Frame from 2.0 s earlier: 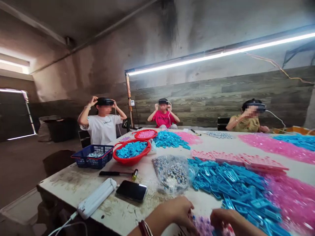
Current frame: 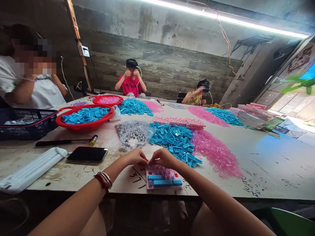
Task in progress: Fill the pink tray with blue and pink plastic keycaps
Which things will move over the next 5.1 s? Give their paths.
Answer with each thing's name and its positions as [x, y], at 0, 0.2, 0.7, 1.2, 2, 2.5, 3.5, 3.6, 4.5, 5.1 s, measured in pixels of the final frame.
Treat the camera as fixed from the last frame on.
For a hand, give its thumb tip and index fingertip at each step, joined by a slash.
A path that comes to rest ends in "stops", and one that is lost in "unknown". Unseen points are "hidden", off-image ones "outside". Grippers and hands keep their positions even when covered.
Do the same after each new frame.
pink keyboard tray: [163, 177] [163, 177] [163, 177] [163, 177] [163, 177] [163, 177] [166, 181] [166, 181] [158, 179] [148, 176]
small blue keycap: hidden hidden hidden hidden hidden hidden [154, 160] [153, 160] [146, 162] [135, 163]
left hand: [149, 166]/[148, 166] [148, 166]/[148, 166] [140, 147]/[143, 148] [133, 144]/[140, 143] [152, 166]/[148, 168] [152, 166]/[151, 167] [156, 162]/[154, 164] [156, 163]/[154, 164] [145, 168]/[148, 163] [134, 143]/[140, 143]
right hand: [151, 165]/[148, 165] [151, 165]/[149, 164] [152, 157]/[150, 156] [152, 157]/[150, 157] [161, 165]/[159, 167] [164, 165]/[158, 165] [152, 162]/[159, 166] [152, 162]/[159, 165] [149, 163]/[148, 165] [163, 148]/[156, 144]

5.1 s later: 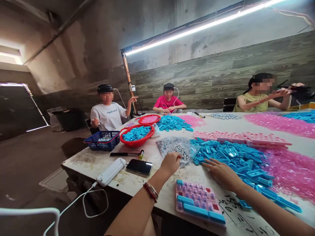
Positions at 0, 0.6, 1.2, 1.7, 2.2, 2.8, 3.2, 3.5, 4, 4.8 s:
small blue keycap: hidden hidden hidden hidden [208, 167] [223, 179] [221, 181] [221, 181] [221, 181] [210, 186]
left hand: [177, 159]/[182, 160] [178, 163]/[176, 160] [176, 159]/[177, 158] [176, 161]/[181, 159] [196, 167]/[197, 164] [209, 185]/[211, 184] [206, 187]/[212, 189] [203, 186]/[212, 191] [205, 186]/[211, 191] [205, 186]/[209, 188]
right hand: [213, 170]/[202, 164] [209, 172]/[208, 174] [212, 169]/[197, 162] [211, 168]/[202, 168] [211, 171]/[202, 165] [228, 186]/[225, 181] [229, 186]/[226, 183] [228, 185]/[225, 183] [228, 185]/[226, 182] [214, 190]/[210, 189]

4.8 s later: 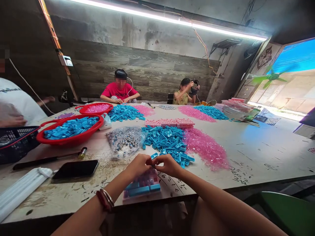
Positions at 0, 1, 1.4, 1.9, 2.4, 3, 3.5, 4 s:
blue plastic keycap: hidden hidden hidden hidden hidden hidden [160, 149] [142, 174]
left hand: [149, 167]/[152, 167] [150, 167]/[151, 168] [151, 168]/[152, 168] [116, 150]/[120, 149] unknown
right hand: [156, 167]/[152, 168] [152, 167]/[152, 169] [154, 168]/[152, 169] [152, 153]/[151, 154] [160, 151]/[154, 150] [163, 153]/[157, 152] [160, 152]/[155, 149] [147, 176]/[140, 175]

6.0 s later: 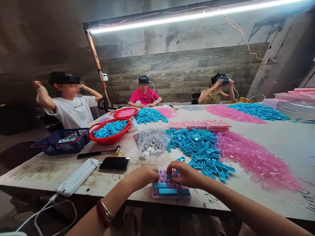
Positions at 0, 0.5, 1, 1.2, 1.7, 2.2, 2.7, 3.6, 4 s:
blue plastic keycap: [169, 176] [169, 177] [170, 174] [170, 173] [164, 175] [161, 183] [160, 185] hidden hidden
left hand: [155, 179]/[155, 185] [154, 180]/[158, 183] [155, 182]/[160, 183] [156, 182]/[160, 183] [154, 185]/[157, 174] [159, 189]/[159, 182] [161, 184]/[160, 185] [162, 182]/[160, 189] [162, 185]/[158, 187]
right hand: [175, 179]/[168, 176] [174, 178]/[168, 175] [176, 175]/[169, 173] [175, 175]/[170, 172] [169, 178]/[164, 175] [164, 183]/[160, 183] [163, 184]/[160, 188] [161, 185]/[165, 189] [161, 186]/[165, 190]

